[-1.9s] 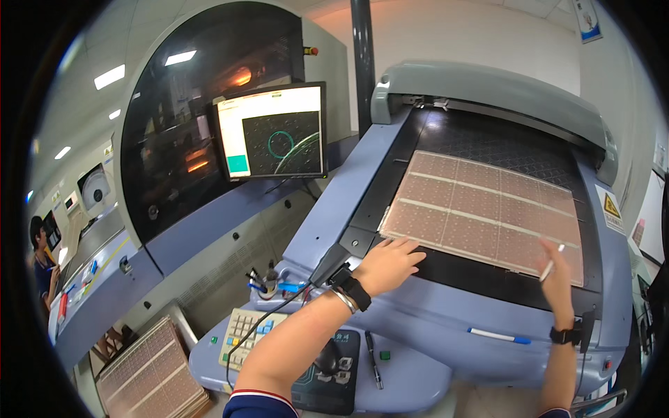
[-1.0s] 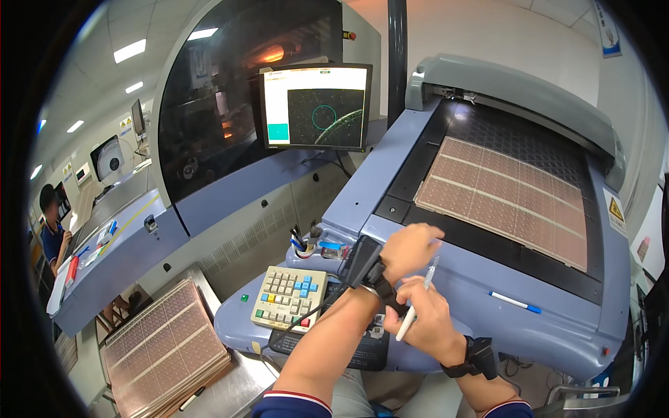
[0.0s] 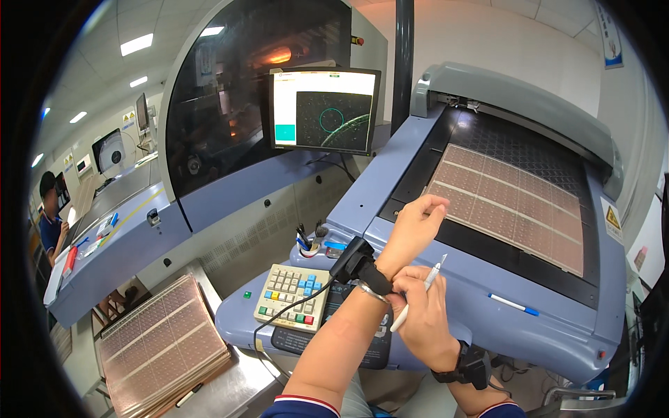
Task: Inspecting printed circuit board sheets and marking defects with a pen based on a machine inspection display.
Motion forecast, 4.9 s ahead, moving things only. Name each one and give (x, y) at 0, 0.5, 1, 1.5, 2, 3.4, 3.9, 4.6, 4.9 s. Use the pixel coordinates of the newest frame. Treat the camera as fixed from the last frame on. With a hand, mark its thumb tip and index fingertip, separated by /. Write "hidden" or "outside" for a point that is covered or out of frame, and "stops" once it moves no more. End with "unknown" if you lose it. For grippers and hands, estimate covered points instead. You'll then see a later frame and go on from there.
white pen-shaped craft knife: (418, 295) (378, 319) (426, 345) (472, 340) (445, 322) (452, 320) stops
left hand: (440, 207)/(444, 203) (429, 253)/(430, 251) (432, 209)/(449, 205) (312, 298)/(316, 290) (242, 314)/(242, 303) (247, 312)/(245, 299) stops
right hand: (388, 295)/(395, 284) (361, 328)/(345, 307) (406, 339)/(412, 342) (458, 334)/(459, 329) (434, 318)/(434, 310) (442, 312)/(443, 305) stops

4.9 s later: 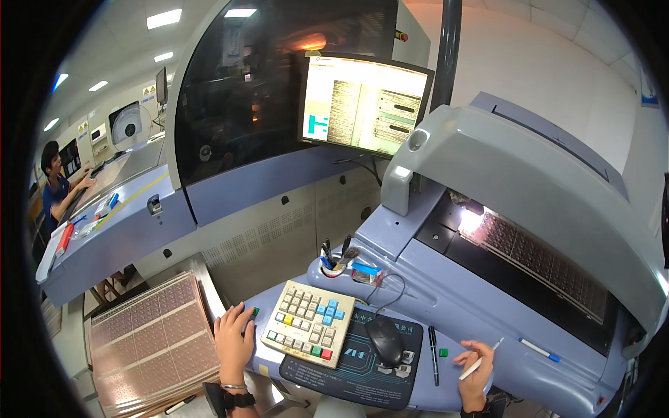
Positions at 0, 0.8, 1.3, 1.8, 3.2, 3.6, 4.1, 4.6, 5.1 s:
white pen-shaped craft knife: (480, 359) (480, 359) (480, 358) (479, 359) (530, 338) (543, 239) (522, 222) stops
left hand: (251, 325)/(250, 311) (252, 324)/(253, 312) (251, 324)/(251, 311) (251, 325)/(251, 312) (392, 390)/(391, 389) (370, 390)/(368, 399) (368, 391)/(362, 400) (374, 392)/(366, 400) (374, 391)/(366, 399)
right hand: (472, 352)/(473, 344) (472, 351)/(472, 343) (471, 352)/(471, 345) (470, 352)/(471, 345) (511, 328)/(506, 331) (536, 234)/(534, 230) (515, 221)/(520, 212) (516, 226)/(521, 218) (519, 226)/(522, 220)

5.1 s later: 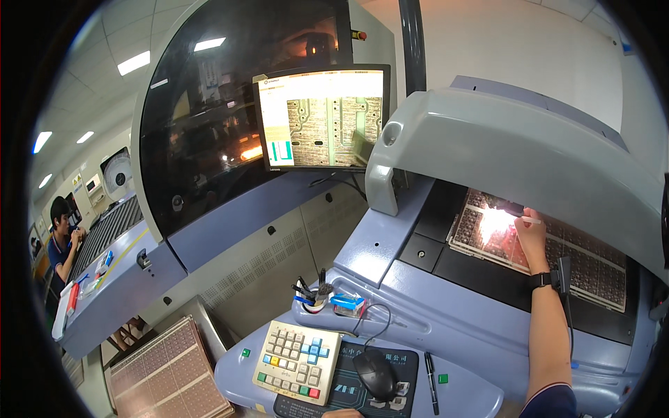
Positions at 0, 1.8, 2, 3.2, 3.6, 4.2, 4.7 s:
white pen-shaped craft knife: (526, 218) (524, 219) (532, 221) hidden hidden outside (475, 370)

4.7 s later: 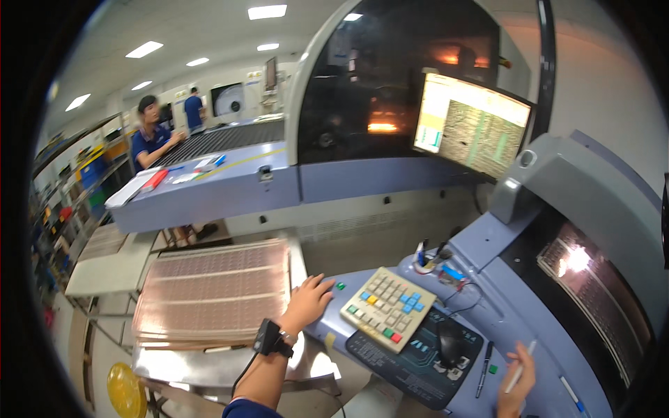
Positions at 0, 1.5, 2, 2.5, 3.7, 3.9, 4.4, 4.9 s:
white pen-shaped craft knife: (521, 367) (506, 365) (505, 366) (601, 347) (646, 295) (647, 295) (648, 296) (650, 300)
left hand: (331, 296)/(332, 282) (328, 299)/(333, 288) (328, 299)/(333, 288) (323, 297)/(329, 287) (308, 284)/(308, 274) (304, 289)/(309, 279) stops
right hand: (518, 362)/(518, 349) (499, 362)/(500, 350) (499, 362)/(499, 351) (601, 336)/(602, 325) (645, 288)/(644, 292) (645, 294)/(646, 291) (646, 291)/(649, 292) (648, 292)/(650, 295)

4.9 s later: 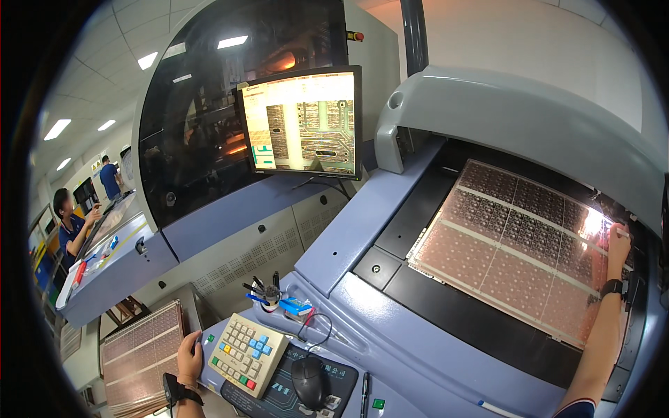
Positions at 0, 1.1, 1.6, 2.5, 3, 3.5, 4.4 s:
white pen-shaped craft knife: (620, 232) (621, 233) (621, 232) (550, 373) (524, 386) (516, 396) (517, 392)
left hand: (198, 346)/(198, 335) (197, 346)/(199, 335) (199, 347)/(200, 336) (214, 342)/(215, 331) (213, 347)/(216, 338) unknown
right hand: (614, 224)/(619, 225) (615, 224)/(615, 226) (614, 223)/(613, 228) (549, 364)/(549, 361) (523, 382)/(522, 377) (513, 390)/(513, 377) (513, 387)/(513, 374)

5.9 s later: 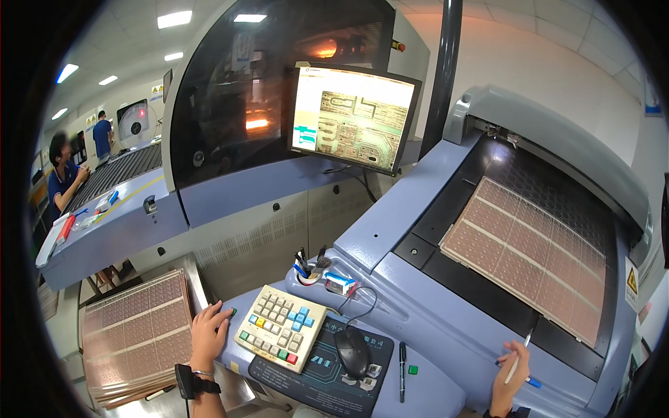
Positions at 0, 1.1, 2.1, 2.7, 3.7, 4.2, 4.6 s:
copper circuit board sheet: (529, 254) (533, 252) hidden (554, 245) (537, 254) (526, 252) (526, 252)
white pen-shaped craft knife: (517, 358) (507, 270) hidden (585, 314) (588, 338) (572, 312) (513, 333)
left hand: (226, 324)/(230, 313) (216, 310)/(222, 283) (486, 332)/(510, 317) (505, 277)/(512, 257) (476, 277)/(487, 261) (452, 288)/(469, 271) (225, 313)/(226, 303)
right hand: (514, 353)/(513, 343) (499, 284)/(501, 269) unknown

